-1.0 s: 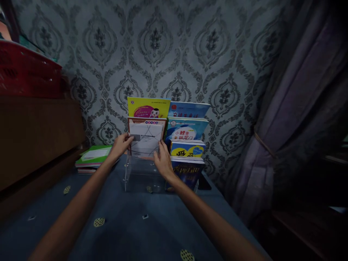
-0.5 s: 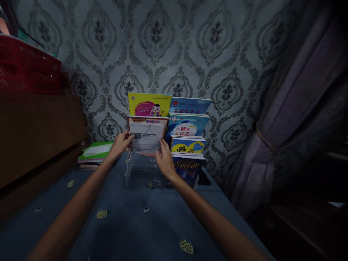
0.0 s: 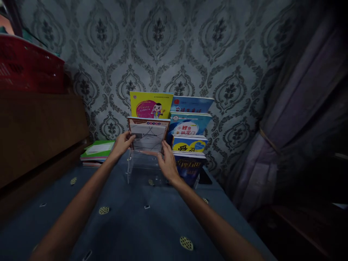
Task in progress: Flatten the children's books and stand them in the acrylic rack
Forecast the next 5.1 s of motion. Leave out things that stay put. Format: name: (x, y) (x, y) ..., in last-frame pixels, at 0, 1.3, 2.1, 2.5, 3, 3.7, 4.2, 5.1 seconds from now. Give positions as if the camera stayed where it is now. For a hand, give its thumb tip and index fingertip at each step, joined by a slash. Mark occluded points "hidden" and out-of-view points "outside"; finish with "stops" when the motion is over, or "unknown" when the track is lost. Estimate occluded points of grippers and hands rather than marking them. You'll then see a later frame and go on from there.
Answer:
green children's picture book: (99, 149) (100, 147) (100, 148) (104, 154) (103, 158) (101, 199) (109, 218) (166, 244)
left hand: (136, 136)/(135, 137) (102, 162)/(102, 155) (104, 156)/(104, 159) (103, 165)/(106, 159) (94, 168)/(104, 162) (89, 219)/(104, 206) (100, 245)/(115, 230) outside/(172, 259)
right hand: (159, 153)/(159, 141) (157, 209)/(153, 198) (156, 211)/(152, 199) (156, 212)/(152, 200) (156, 212)/(151, 202) (155, 214)/(149, 204) (155, 215)/(148, 205) (170, 206)/(166, 196)

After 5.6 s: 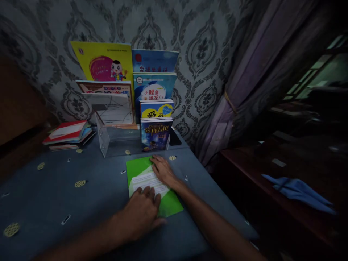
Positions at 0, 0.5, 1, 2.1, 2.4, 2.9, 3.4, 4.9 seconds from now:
left hand: (162, 216)/(160, 195) (134, 169)/(134, 164) (134, 168)/(136, 162) (133, 168)/(136, 163) (134, 168)/(140, 162) (150, 165)/(156, 160) (152, 164)/(158, 159) (156, 168)/(165, 167)
right hand: (153, 165)/(149, 159) (152, 167)/(149, 159) (145, 171)/(138, 163) (157, 160)/(152, 154) (159, 156)/(154, 150) (159, 154)/(155, 149) (161, 152)/(157, 149) (162, 155)/(156, 151)

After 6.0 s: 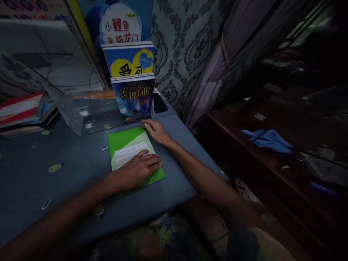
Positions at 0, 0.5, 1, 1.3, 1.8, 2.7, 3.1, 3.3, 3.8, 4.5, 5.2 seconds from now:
left hand: (149, 169)/(164, 165) (154, 184)/(171, 178) (117, 146)/(124, 139) (103, 142)/(111, 136) (102, 151)/(113, 145) (101, 200)/(118, 191) (106, 205)/(117, 198) (112, 197)/(117, 196) (123, 182)/(119, 146) (124, 179)/(119, 146) (123, 178)/(120, 146)
right hand: (145, 124)/(139, 121) (145, 124)/(139, 121) (145, 124)/(139, 121) (143, 128)/(137, 125) (139, 136)/(134, 131) (138, 137)/(134, 132) (138, 136)/(135, 131) (138, 136)/(135, 131) (139, 136)/(135, 131) (131, 143)/(130, 132) (139, 152)/(136, 139)

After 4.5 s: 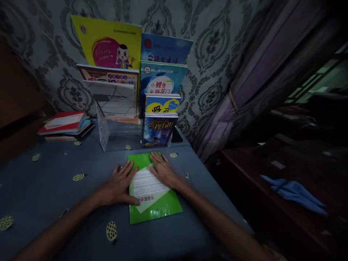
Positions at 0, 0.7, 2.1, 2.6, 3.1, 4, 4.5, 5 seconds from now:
green children's picture book: (151, 184) (151, 184) (157, 242) (160, 229) (169, 199) (152, 172) (155, 174) (157, 177)
left hand: (140, 204)/(137, 167) (139, 203)/(138, 167) outside/(146, 205) (131, 214)/(143, 198) (137, 192)/(143, 183) (141, 173)/(137, 176) (137, 172)/(131, 173) (138, 164)/(138, 158)
right hand: (148, 167)/(148, 156) (155, 178)/(153, 164) (183, 258)/(169, 238) (192, 239)/(178, 216) (193, 208)/(181, 192) (163, 168)/(168, 169) (162, 169)/(169, 171) (165, 171)/(172, 172)

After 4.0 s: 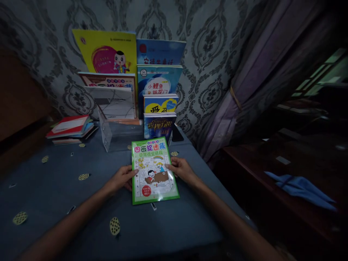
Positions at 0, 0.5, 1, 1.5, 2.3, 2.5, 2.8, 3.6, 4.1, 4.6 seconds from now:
green children's picture book: (153, 170) (155, 172) (158, 175) stops
left hand: (142, 171)/(139, 174) (138, 171)/(133, 172) (139, 163)/(140, 158) (139, 163)/(140, 156) (140, 163)/(140, 158) (139, 163)/(139, 158) (140, 163)/(139, 157) (137, 162)/(139, 157) (137, 162)/(139, 156) (137, 168)/(139, 164)
right hand: (163, 166)/(168, 167) (163, 167)/(170, 169) (166, 169)/(173, 170) (150, 165)/(144, 160) (167, 154)/(161, 150) (166, 153)/(161, 149) (167, 152)/(161, 150) (166, 153)/(160, 150) (164, 155)/(160, 151) (164, 155)/(160, 151)

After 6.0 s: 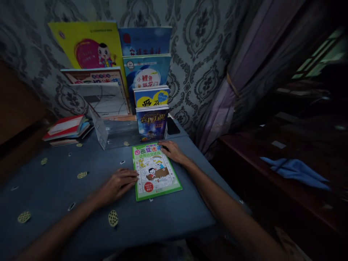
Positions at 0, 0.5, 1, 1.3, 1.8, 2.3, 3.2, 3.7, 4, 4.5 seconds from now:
left hand: (133, 183)/(140, 181) (140, 154)/(143, 153) (157, 148)/(160, 146) (158, 147)/(163, 146) (157, 148)/(163, 145) (160, 152)/(166, 153) (171, 186)/(185, 190) (171, 189)/(182, 192) (158, 197)/(172, 197) (138, 202)/(150, 199)
right hand: (161, 149)/(157, 145) (164, 145)/(157, 143) (165, 143)/(158, 140) (165, 143)/(158, 139) (165, 142)/(158, 139) (165, 144)/(158, 140) (164, 145)/(158, 140) (159, 151)/(157, 144) (158, 152)/(156, 144) (150, 163)/(144, 157)

